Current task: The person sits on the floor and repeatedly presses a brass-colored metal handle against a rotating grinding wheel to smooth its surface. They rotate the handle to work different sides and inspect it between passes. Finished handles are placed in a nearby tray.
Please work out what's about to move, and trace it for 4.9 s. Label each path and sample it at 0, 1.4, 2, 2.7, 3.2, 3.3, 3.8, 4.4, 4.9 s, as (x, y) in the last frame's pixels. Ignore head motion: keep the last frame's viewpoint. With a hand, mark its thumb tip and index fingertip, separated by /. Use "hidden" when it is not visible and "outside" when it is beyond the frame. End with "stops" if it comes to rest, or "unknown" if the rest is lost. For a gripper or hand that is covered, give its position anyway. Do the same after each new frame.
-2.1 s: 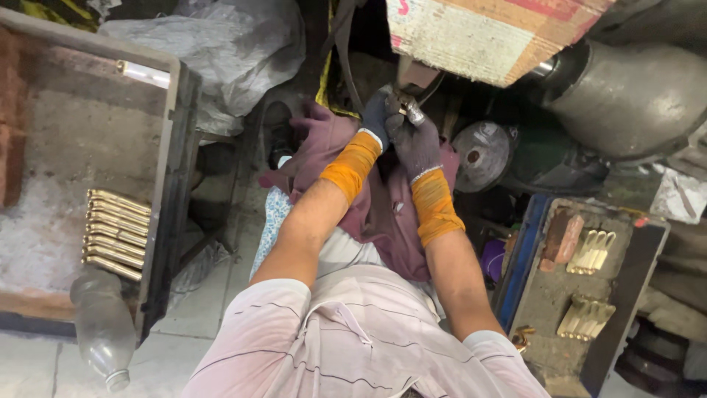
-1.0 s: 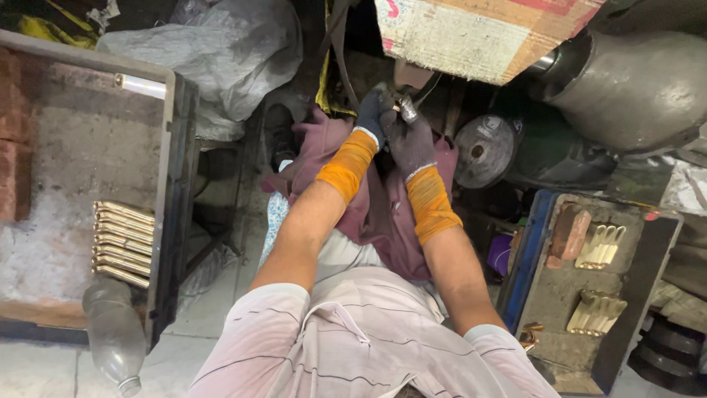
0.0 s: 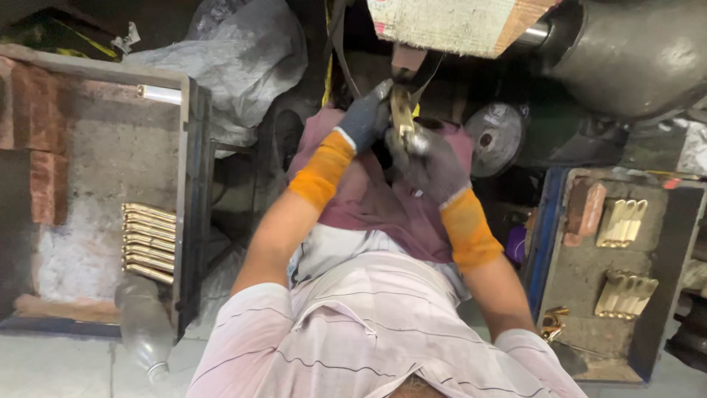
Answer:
brass metal handle: (402, 113) (404, 98) (389, 82) (410, 157) (413, 162) (413, 161) (417, 162) (417, 161) (394, 95)
left hand: (387, 87)/(405, 95) (388, 79)/(405, 85) (388, 92)/(383, 87) (393, 115)/(410, 121) (396, 120)/(411, 120) (397, 118)/(412, 120) (402, 119)/(415, 116) (409, 115)/(424, 117) (382, 75)/(391, 84)
right hand: (417, 137)/(401, 123) (408, 118)/(404, 115) (395, 76)/(389, 78) (415, 202)/(405, 176) (416, 203)/(411, 167) (416, 204)/(412, 166) (420, 210)/(416, 176) (420, 203)/(405, 177) (404, 98)/(392, 98)

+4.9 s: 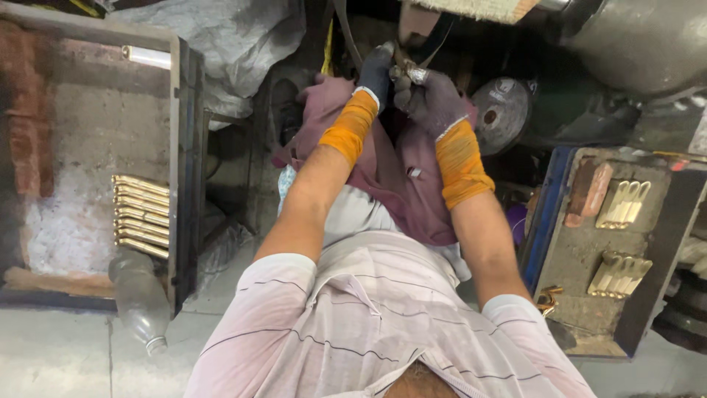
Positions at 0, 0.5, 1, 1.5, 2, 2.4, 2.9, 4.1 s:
brass metal handle: (402, 64) (400, 62) (398, 65) (424, 145) (432, 149) (433, 148) (429, 148) (412, 70)
left hand: (389, 42)/(399, 53) (387, 41)/(398, 51) (390, 43)/(396, 55) (411, 100)/(430, 110) (421, 105)/(436, 103) (427, 124)/(439, 104) (409, 120)/(419, 91) (400, 40)/(415, 49)
right hand: (413, 68)/(400, 68) (407, 64)/(397, 57) (405, 73)/(397, 62) (431, 186)/(418, 167) (437, 194)/(425, 168) (438, 195)/(426, 169) (435, 199)/(425, 168) (421, 80)/(414, 80)

